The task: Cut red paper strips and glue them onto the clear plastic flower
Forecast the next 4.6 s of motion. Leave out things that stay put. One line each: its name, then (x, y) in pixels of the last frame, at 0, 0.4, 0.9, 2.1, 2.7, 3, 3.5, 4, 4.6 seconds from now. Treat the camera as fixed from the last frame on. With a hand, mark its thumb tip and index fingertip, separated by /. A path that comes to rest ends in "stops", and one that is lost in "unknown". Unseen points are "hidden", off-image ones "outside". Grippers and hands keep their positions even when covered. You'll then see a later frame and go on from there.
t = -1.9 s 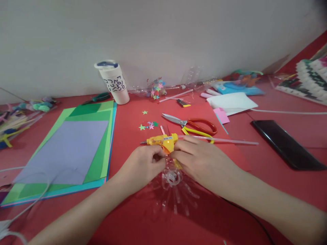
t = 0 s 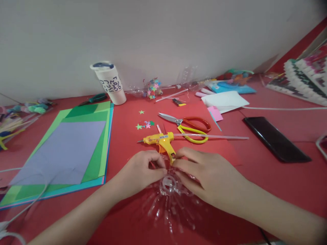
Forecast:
clear plastic flower: (169, 184) (154, 169) (150, 169) (152, 167) (154, 171) (155, 172) (153, 173) (154, 174) (156, 181)
left hand: (164, 171)/(164, 176) (147, 158)/(147, 163) (145, 157)/(143, 164) (147, 158)/(144, 164) (149, 161)/(145, 166) (151, 163)/(146, 167) (149, 162)/(144, 167) (143, 154)/(138, 159) (154, 170)/(159, 166)
right hand: (179, 169)/(177, 173) (158, 152)/(152, 149) (180, 162)/(180, 168) (175, 158)/(169, 161) (174, 160)/(173, 164) (167, 159)/(168, 162) (168, 162)/(167, 168) (168, 164)/(167, 170) (161, 164)/(163, 170)

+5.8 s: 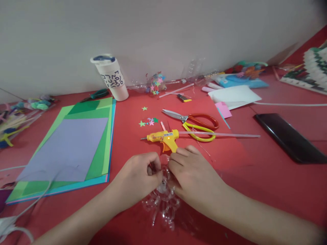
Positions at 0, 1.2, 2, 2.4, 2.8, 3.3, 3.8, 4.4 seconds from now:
clear plastic flower: (163, 185) (163, 180) (160, 174) (162, 176) (159, 174) (150, 178) (146, 180) (150, 179)
left hand: (158, 173)/(156, 176) (155, 170)/(151, 173) (150, 168)/(147, 174) (154, 170)/(147, 176) (144, 149)/(143, 151) (144, 157)/(140, 163) (137, 179)/(137, 159) (143, 182)/(145, 159)
right hand: (169, 169)/(173, 176) (173, 167)/(181, 176) (172, 161)/(177, 168) (168, 159)/(174, 166) (165, 159)/(168, 163) (156, 159)/(158, 165) (155, 166)/(158, 170) (157, 162)/(152, 164)

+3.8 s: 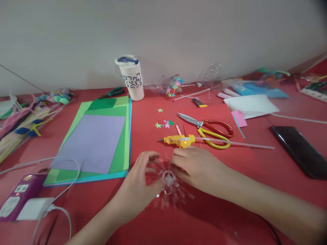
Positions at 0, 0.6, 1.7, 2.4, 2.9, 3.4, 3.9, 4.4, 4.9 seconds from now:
clear plastic flower: (169, 179) (173, 179) (171, 178) (172, 177) (173, 178) (174, 178) (172, 178) (175, 178) (176, 179)
left hand: (162, 178)/(160, 160) (165, 181)/(166, 160) (162, 194)/(165, 164) (171, 194)/(166, 160) (167, 186)/(165, 163) (165, 186)/(165, 162) (162, 184)/(165, 163) (162, 183)/(162, 164) (170, 185)/(164, 164)
right hand: (175, 167)/(178, 171) (180, 165)/(174, 166) (177, 162)/(184, 167) (179, 166)/(182, 170) (178, 163)/(183, 168) (179, 163)/(183, 169) stops

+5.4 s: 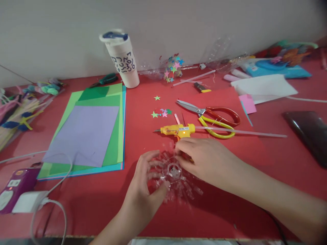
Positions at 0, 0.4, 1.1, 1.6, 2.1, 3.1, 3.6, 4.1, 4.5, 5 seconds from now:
left hand: (163, 180)/(159, 156) (162, 178)/(161, 167) (162, 182)/(172, 167) (164, 176)/(169, 163) (163, 175)/(170, 162) (165, 174)/(170, 171) (162, 172)/(164, 176) (162, 175)/(166, 174) (161, 173)/(167, 173) (163, 174)/(171, 172)
right hand: (181, 155)/(185, 160) (181, 155)/(186, 160) (184, 155)/(187, 159) (185, 155)/(185, 159) (179, 155)/(181, 160) (179, 154)/(178, 159) (176, 155)/(180, 160) (174, 166)/(173, 169) (170, 162)/(178, 169) (169, 161)/(175, 165)

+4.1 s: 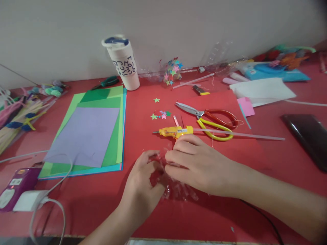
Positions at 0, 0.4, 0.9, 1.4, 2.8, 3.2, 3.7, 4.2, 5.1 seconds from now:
left hand: (160, 176)/(164, 175) (159, 174)/(165, 174) (161, 175)/(168, 173) (159, 174)/(166, 170) (160, 170)/(167, 168) (161, 171)/(168, 169) (160, 173)/(170, 167) (161, 172)/(166, 174) (157, 167)/(158, 172)
right hand: (171, 166)/(171, 170) (167, 163)/(176, 170) (167, 162)/(173, 166) (164, 160)/(166, 162) (166, 160)/(169, 167) (172, 162)/(169, 164) (173, 164)/(166, 162) (172, 163)/(170, 164) (171, 158)/(171, 164)

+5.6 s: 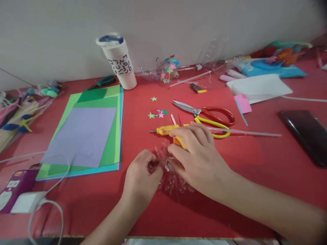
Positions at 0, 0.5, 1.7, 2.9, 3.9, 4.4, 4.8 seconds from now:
left hand: (155, 165)/(155, 170) (157, 165)/(156, 171) (158, 164)/(162, 169) (161, 166)/(164, 169) (159, 168)/(163, 168) (159, 171)/(166, 166) (157, 156)/(153, 149)
right hand: (172, 154)/(171, 156) (171, 157)/(172, 162) (169, 156)/(173, 162) (176, 155)/(182, 163) (174, 154)/(175, 157) stops

